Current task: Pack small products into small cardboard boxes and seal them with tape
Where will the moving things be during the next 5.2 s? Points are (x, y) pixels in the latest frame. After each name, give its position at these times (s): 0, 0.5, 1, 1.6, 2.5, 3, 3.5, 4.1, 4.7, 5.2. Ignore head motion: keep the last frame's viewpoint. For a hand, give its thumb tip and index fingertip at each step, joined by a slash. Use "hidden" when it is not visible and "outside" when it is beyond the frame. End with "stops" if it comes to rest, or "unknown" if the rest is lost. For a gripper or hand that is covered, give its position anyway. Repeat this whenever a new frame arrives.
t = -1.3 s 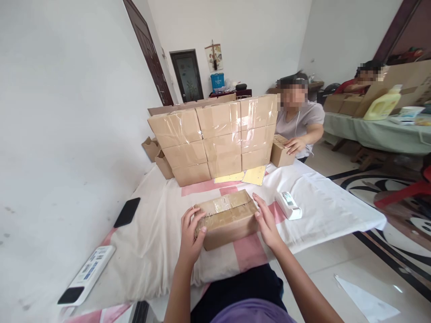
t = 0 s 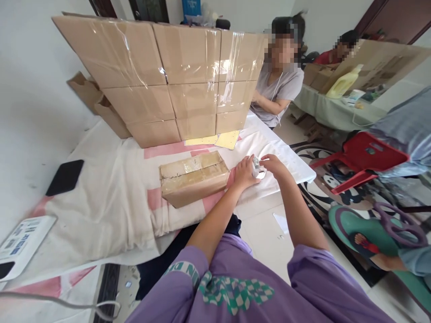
strip of clear tape: hidden hidden hidden hidden hidden hidden hidden (261, 179) (251, 178) (226, 186)
left hand: (259, 180)/(253, 155) (259, 182)/(253, 156) (261, 181)/(254, 156) (259, 181)/(254, 157) (260, 179)/(254, 157) (259, 180)/(254, 158) (256, 178)/(254, 156) (258, 177)/(249, 154) (247, 179)/(254, 179) (223, 186)/(226, 189)
right hand: (258, 165)/(260, 161) (262, 176)/(269, 173) (260, 177)/(268, 175) (261, 173)/(272, 175) (259, 178)/(271, 177) (262, 179)/(272, 178) (262, 178)/(271, 179) (259, 181)/(270, 181) (250, 184)/(256, 190) (227, 188)/(231, 190)

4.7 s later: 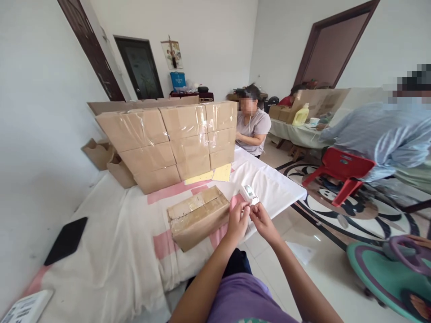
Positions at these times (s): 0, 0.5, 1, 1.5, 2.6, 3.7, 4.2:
strip of clear tape: (249, 205) (229, 217) (217, 206) (205, 196) (211, 196) (208, 193) (212, 195)
left hand: (246, 208)/(252, 206) (226, 218)/(230, 220) (199, 218)/(204, 215) (195, 206)/(196, 207) (212, 195)/(207, 195) (208, 185)/(205, 191) (212, 195)/(210, 199)
right hand: (249, 211)/(256, 216) (230, 219)/(234, 220) (231, 201)/(234, 200) (214, 184)/(209, 191) (209, 186)/(209, 195) stops

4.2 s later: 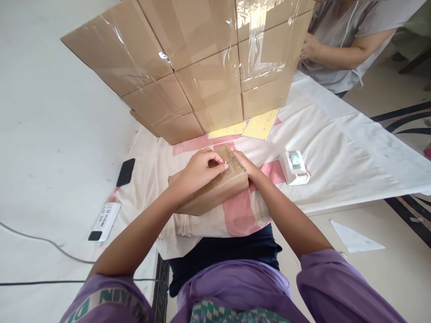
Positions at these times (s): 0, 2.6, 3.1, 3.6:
small cardboard box with notched flaps: (145, 124) (145, 124) (149, 112) (139, 115)
left hand: (226, 164)/(223, 169) (149, 140)/(146, 141) (156, 126)/(147, 126) (150, 129)/(141, 130)
right hand: (227, 149)/(231, 161) (165, 147)/(163, 141) unknown

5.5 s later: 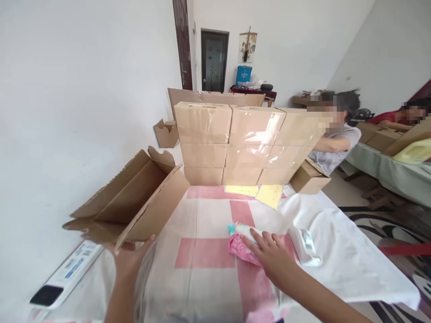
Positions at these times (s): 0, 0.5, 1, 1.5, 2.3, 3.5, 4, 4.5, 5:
small cardboard box with notched flaps: (131, 202) (214, 222) (224, 231) (221, 243) (226, 241) (231, 243) (238, 251) (236, 255) (237, 255)
pink wet wipes pack: (248, 246) (245, 260) outside (255, 297) (215, 236) (213, 267) (215, 254) (216, 248) (216, 248)
left hand: (156, 232)/(114, 221) (202, 258)/(176, 223) (204, 268)/(187, 227) (205, 273)/(191, 225) (205, 273)/(193, 226) (207, 283)/(196, 230) (204, 276)/(198, 234) (206, 275)/(202, 233) (205, 275)/(202, 237)
right hand: (264, 259)/(239, 236) (246, 266)/(249, 242) outside/(281, 300) (274, 280)/(268, 235) (232, 236)/(225, 216) (220, 268)/(219, 259) (230, 267)/(230, 270) (230, 293)/(225, 265) (227, 293)/(230, 273)

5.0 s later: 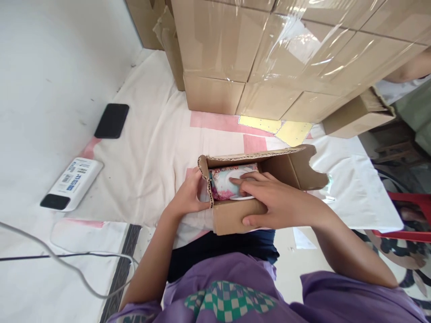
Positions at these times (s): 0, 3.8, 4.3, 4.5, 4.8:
left hand: (214, 201)/(213, 169) (221, 170)/(221, 178) unknown

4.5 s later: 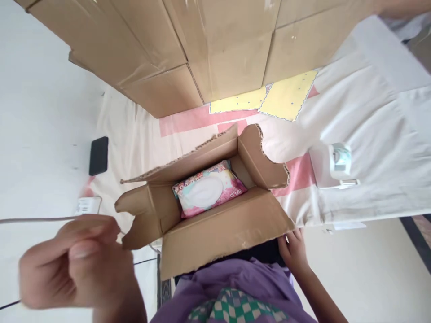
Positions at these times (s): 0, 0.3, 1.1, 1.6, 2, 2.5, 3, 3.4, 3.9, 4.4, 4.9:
small cardboard box with notched flaps: (209, 205) (209, 205) (213, 187) (209, 183) (203, 176) (206, 175) (212, 174) stops
right hand: (281, 234)/(275, 228) (286, 259)/(288, 269) unknown

